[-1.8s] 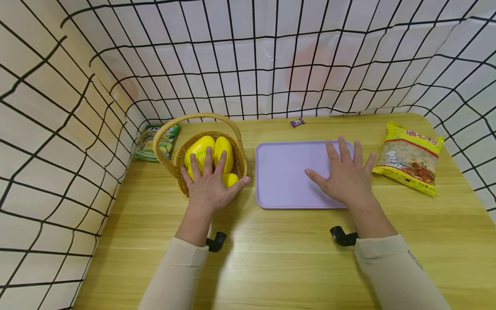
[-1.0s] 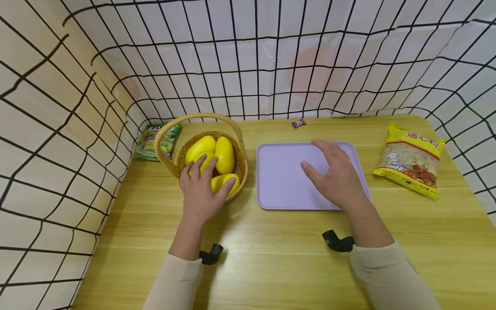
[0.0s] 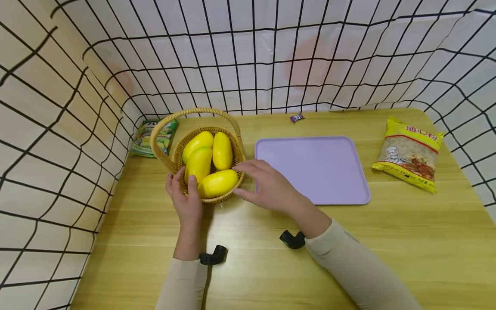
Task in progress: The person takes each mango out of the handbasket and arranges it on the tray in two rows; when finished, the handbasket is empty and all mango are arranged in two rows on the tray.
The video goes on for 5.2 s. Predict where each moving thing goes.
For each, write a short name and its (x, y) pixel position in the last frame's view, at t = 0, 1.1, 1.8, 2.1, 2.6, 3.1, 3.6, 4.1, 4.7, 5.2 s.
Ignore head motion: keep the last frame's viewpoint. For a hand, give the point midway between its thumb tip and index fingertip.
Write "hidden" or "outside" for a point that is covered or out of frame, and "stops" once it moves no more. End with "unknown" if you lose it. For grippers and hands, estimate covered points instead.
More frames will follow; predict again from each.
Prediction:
yellow mango: (218, 183) (216, 184) (215, 185) (215, 185) (214, 180) (224, 169) (256, 169) (277, 148) (271, 154) (266, 153)
right hand: (237, 180) (214, 183) (214, 184) (214, 185) (214, 179) (227, 166) (261, 163) (285, 137) (275, 138) (270, 138)

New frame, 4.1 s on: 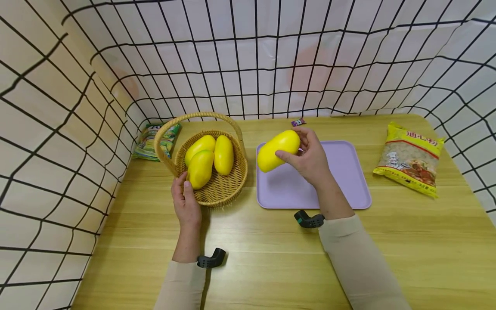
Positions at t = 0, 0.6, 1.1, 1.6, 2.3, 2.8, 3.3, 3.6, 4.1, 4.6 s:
yellow mango: (278, 151) (272, 158) (267, 156) (266, 155) (269, 153) (266, 154) stops
right hand: (286, 141) (276, 142) (271, 142) (270, 141) (274, 140) (270, 142) (272, 139) (249, 156) (209, 171) (201, 172)

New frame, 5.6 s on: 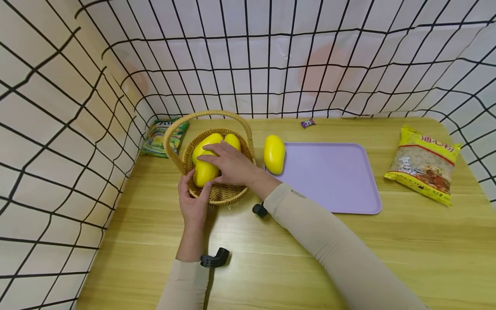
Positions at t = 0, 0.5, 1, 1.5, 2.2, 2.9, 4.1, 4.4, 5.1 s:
yellow mango: (206, 169) (206, 167) (212, 159) (236, 169) (281, 175) (322, 150) (328, 155) stops
right hand: (208, 171) (208, 171) (216, 160) (238, 166) (279, 165) (326, 143) (338, 143) stops

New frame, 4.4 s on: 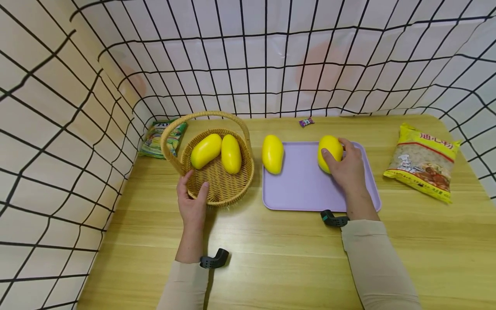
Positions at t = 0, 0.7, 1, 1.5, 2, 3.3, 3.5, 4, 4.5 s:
right hand: (336, 143) (336, 144) (336, 143) (338, 143) (339, 144) (330, 135) (311, 141) (257, 170) (227, 167)

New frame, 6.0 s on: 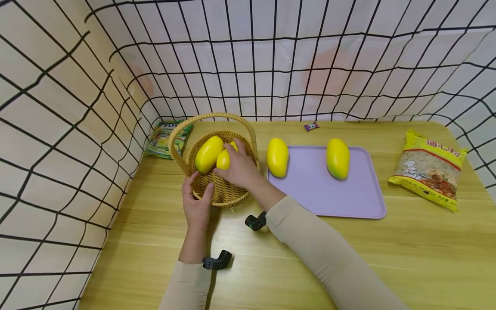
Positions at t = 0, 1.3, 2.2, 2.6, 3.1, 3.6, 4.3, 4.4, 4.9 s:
yellow mango: (227, 157) (226, 157) (229, 154) (239, 164) (265, 176) (292, 163) (293, 181) (287, 186) (282, 190)
right hand: (223, 157) (223, 159) (227, 154) (237, 163) (267, 171) (305, 148) (293, 164) (289, 169) (283, 174)

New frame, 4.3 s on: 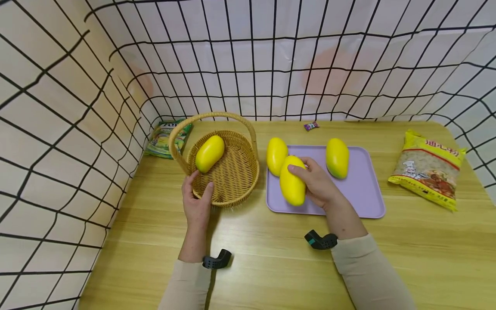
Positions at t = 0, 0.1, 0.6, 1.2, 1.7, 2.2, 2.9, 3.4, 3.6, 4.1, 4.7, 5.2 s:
yellow mango: (293, 181) (287, 185) (281, 189) (277, 191) (276, 190) stops
right hand: (292, 163) (288, 169) (283, 174) (282, 175) (283, 175) (283, 175) (286, 172) (254, 176) (232, 174) (212, 148) (212, 140) (212, 142)

